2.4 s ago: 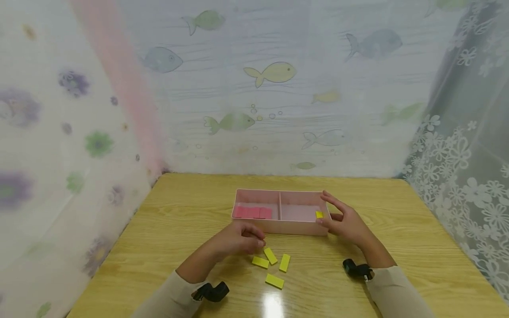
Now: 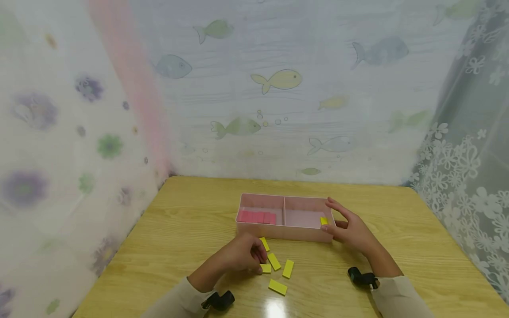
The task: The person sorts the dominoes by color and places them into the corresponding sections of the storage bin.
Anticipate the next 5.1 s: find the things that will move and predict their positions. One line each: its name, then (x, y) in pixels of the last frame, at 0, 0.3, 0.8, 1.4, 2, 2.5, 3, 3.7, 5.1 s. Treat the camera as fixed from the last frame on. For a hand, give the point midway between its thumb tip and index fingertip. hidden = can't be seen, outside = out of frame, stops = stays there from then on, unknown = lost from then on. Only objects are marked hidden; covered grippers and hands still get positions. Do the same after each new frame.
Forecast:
yellow domino: (265, 269) (264, 266) (264, 266) (265, 262) (267, 254) (278, 241) (285, 224) (294, 212) (308, 205)
left hand: (261, 266) (261, 266) (263, 266) (264, 262) (267, 251) (277, 239) (282, 221) (291, 208) (307, 202)

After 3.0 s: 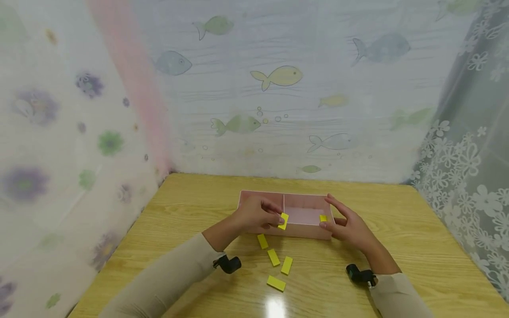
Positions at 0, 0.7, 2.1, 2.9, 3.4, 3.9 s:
yellow domino: (283, 221) (293, 209) (307, 203) (312, 213) (312, 216) (304, 211)
left hand: (281, 219) (290, 205) (306, 199) (309, 208) (310, 209) (305, 200)

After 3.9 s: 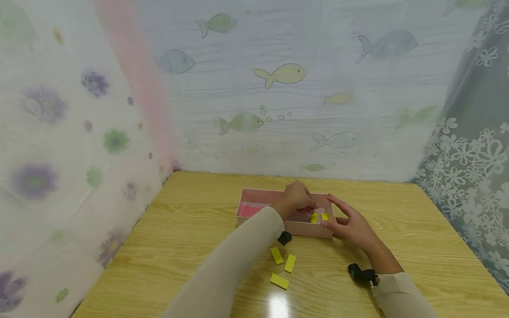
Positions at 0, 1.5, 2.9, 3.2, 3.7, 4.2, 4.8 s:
left hand: (314, 207) (319, 195) (319, 190) (312, 186) (302, 185) (291, 189) (273, 204)

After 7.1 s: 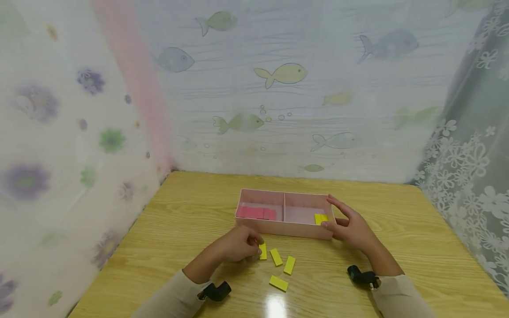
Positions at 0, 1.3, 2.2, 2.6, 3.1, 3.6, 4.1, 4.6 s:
yellow domino: (262, 251) (260, 254) (261, 253) (263, 248) (268, 239) (277, 230) (285, 215) (290, 204)
left hand: (261, 249) (259, 259) (260, 255) (263, 249) (268, 237) (276, 226) (282, 213) (288, 202)

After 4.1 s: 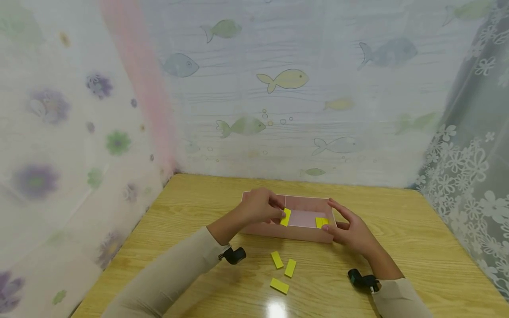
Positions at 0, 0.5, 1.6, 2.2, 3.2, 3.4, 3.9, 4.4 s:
yellow domino: (285, 217) (291, 206) (304, 207) (310, 211) (312, 218) stops
left hand: (283, 215) (290, 204) (302, 206) (306, 210) (308, 213) (308, 213) (307, 211) (312, 201)

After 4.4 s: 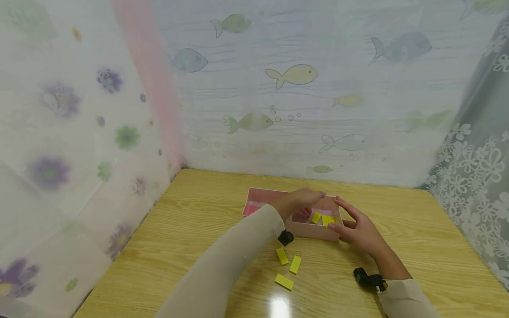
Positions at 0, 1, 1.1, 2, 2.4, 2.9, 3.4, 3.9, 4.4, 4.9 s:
left hand: (319, 199) (322, 200) (323, 199) (323, 199) (321, 193) (313, 186) (299, 194) (282, 204) (269, 232) (271, 245)

